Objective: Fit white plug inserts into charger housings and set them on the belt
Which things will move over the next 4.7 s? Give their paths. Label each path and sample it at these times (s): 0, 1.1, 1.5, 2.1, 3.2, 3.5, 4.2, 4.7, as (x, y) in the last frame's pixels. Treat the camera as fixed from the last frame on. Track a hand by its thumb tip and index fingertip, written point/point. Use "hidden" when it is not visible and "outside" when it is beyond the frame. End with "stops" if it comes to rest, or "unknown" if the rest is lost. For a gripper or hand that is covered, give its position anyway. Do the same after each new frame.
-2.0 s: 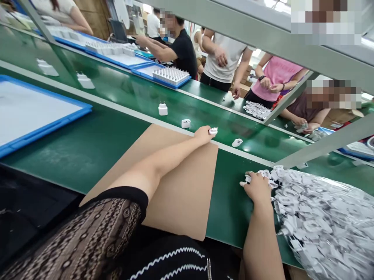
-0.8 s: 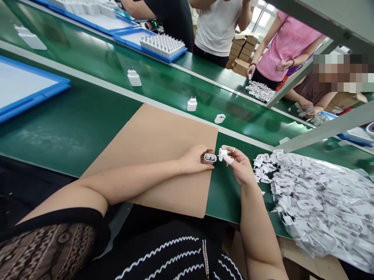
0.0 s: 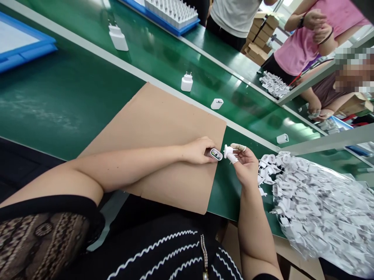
white charger housing: (216, 154) (210, 153) (210, 153) (217, 97) (125, 36) stops
white charger housing: (217, 103) (217, 103) (217, 103) (217, 103) (217, 156) (214, 154) (212, 154) (208, 154)
white plug insert: (228, 152) (212, 151) (215, 154) (220, 92) (120, 22) stops
white plug insert: hidden hidden hidden (269, 164) (245, 156) (232, 155) (218, 154) (204, 152)
left hand: (216, 164)/(219, 155) (216, 162)/(211, 157) (216, 161)/(212, 157) (217, 104)/(215, 96) (215, 167)/(224, 146) (215, 171)/(219, 145) (215, 163)/(215, 156) (214, 163)/(214, 156)
right hand: (228, 154)/(233, 146) (221, 158)/(213, 151) (221, 157)/(213, 153) (261, 166)/(267, 162) (236, 155)/(235, 142) (230, 157)/(228, 147) (223, 152)/(223, 147) (220, 154)/(219, 149)

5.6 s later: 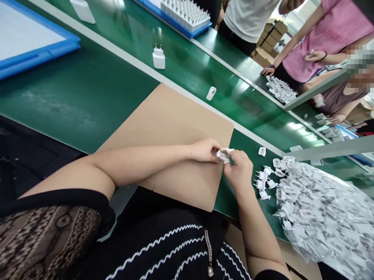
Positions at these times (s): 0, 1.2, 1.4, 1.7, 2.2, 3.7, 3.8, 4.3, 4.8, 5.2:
white charger housing: (220, 155) (172, 54) stops
white charger housing: (211, 93) (211, 93) (216, 104) (227, 126) (224, 154) (223, 153) (223, 153) (223, 153) (225, 153) (236, 160)
white plug insert: (225, 154) (171, 44) stops
white plug insert: hidden (277, 154) (276, 154) (286, 165) (256, 159) (231, 152) (231, 151) (230, 151) (232, 152) (245, 162)
left hand: (222, 164)/(219, 159) (207, 90)/(200, 72) unknown
right hand: (228, 159)/(222, 153) (257, 156)/(257, 148) (251, 151)/(252, 143) (254, 149)/(247, 143) (232, 155)/(237, 147) (230, 158)/(226, 151) (231, 158)/(226, 151) (231, 159)/(223, 154) (231, 160)/(222, 154) (227, 157)/(229, 147)

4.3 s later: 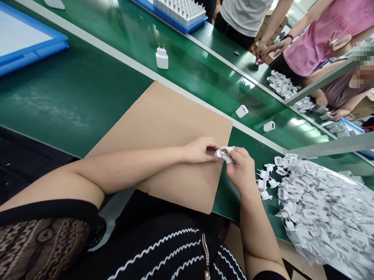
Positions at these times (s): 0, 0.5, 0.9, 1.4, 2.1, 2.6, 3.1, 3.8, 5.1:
white charger housing: (219, 154) (220, 154) (229, 160) (212, 86) outside stops
white charger housing: (242, 111) (242, 111) (242, 111) (242, 111) (245, 127) (238, 161) (227, 157) (233, 160) (153, 41)
white charger housing: (269, 126) (269, 126) (269, 126) (269, 126) (269, 126) (269, 126) (269, 126) (269, 126) (212, 98)
white plug insert: (223, 153) (225, 153) (233, 159) (213, 83) outside stops
white plug insert: hidden hidden hidden (280, 174) (264, 158) (240, 155) (229, 156) (231, 156) (151, 28)
left hand: (220, 160)/(221, 155) (220, 160)/(220, 155) (223, 162)/(224, 154) (209, 93)/(207, 86) (226, 129)/(230, 117) (224, 164)/(228, 157) (224, 163)/(225, 160) (228, 162)/(227, 156) (211, 102)/(209, 96)
right hand: (230, 159)/(221, 153) (230, 159)/(220, 153) (226, 157)/(228, 146) (266, 168)/(268, 163) (255, 160)/(260, 149) (236, 157)/(237, 150) (235, 161)/(227, 155) (233, 157)/(231, 145) (261, 157)/(251, 147)

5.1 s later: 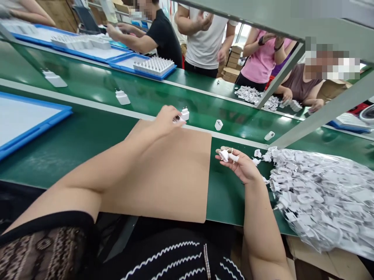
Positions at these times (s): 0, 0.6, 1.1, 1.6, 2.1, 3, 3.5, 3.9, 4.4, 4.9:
white charger housing: (177, 120) (184, 160) (178, 157) (179, 158) (185, 160) (187, 117) (133, 102) stops
white charger housing: (219, 124) (219, 124) (219, 124) (219, 124) (219, 124) (219, 124) (163, 105) (187, 144) (190, 159) (188, 160)
white plug insert: (224, 155) (198, 153) (190, 159) (188, 158) (193, 160) (185, 113) (130, 96) stops
white plug insert: hidden hidden hidden hidden hidden (241, 179) (236, 161) (213, 153) (185, 153) (177, 153)
left hand: (184, 122)/(182, 118) (204, 172)/(205, 166) (205, 172)/(201, 166) (205, 172)/(202, 166) (205, 172)/(200, 167) (201, 124)/(199, 122) (170, 114)/(162, 109) (195, 151)/(195, 146) (203, 169)/(200, 166) (203, 170)/(200, 166)
right hand: (228, 154)/(222, 148) (210, 158)/(212, 154) (206, 167)/(200, 157) (205, 164)/(200, 158) (208, 166)/(200, 161) (252, 185)/(251, 175) (231, 165)/(237, 160) (219, 153)/(216, 151) (206, 161)/(204, 156) (206, 162)/(200, 158)

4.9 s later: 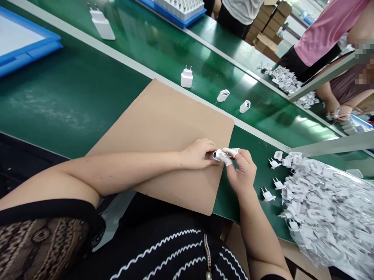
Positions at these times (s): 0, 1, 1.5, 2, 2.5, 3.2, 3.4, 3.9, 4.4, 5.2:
white charger housing: (216, 156) (240, 132) (221, 87) outside stops
white charger housing: (223, 96) (223, 96) (223, 96) (209, 88) (219, 155) (219, 154) stops
white plug insert: (220, 155) (240, 129) (223, 85) (168, 45) outside stops
white plug insert: hidden hidden (277, 160) (261, 158) (232, 152) (229, 152) (228, 153) (220, 153) stops
left hand: (221, 164)/(217, 158) (230, 133)/(229, 130) (217, 94)/(214, 83) (209, 93)/(207, 83) (219, 163)/(222, 153) (226, 166)/(218, 150) (217, 167)/(226, 153) (218, 161)/(219, 158) (218, 163)/(217, 161) (216, 161)/(214, 161)
right hand: (228, 157)/(222, 151) (261, 162)/(273, 151) (271, 164)/(274, 160) (268, 155)/(263, 152) (231, 153)/(234, 145) (228, 156)/(233, 149) (228, 155)/(231, 148) (228, 157)/(223, 150) (229, 159)/(217, 153) (226, 158)/(217, 152)

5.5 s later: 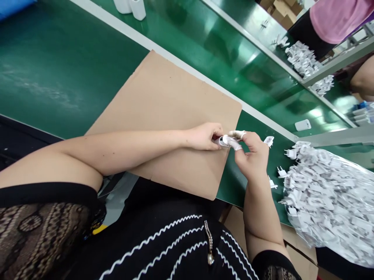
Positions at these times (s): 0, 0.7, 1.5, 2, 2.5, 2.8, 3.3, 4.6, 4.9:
white charger housing: (223, 141) (223, 141) (215, 42) stops
white charger housing: (138, 9) (138, 9) (138, 9) (187, 60) (218, 92) (229, 126) (233, 136) (224, 134) (232, 134)
white plug insert: (227, 140) (228, 139) (220, 31) stops
white plug insert: (269, 141) (269, 141) (264, 138) (261, 137) (262, 133) (252, 135) (242, 137) (229, 132) (233, 129)
left hand: (224, 148)/(221, 146) (222, 145)/(220, 142) (175, 1)/outside unknown
right hand: (236, 142)/(228, 136) (233, 144)/(222, 138) (262, 138)/(264, 133) (261, 140)/(259, 132) (261, 133)/(264, 123) (254, 137)/(255, 126) (244, 138)/(244, 131) (233, 138)/(225, 133) (239, 146)/(251, 128)

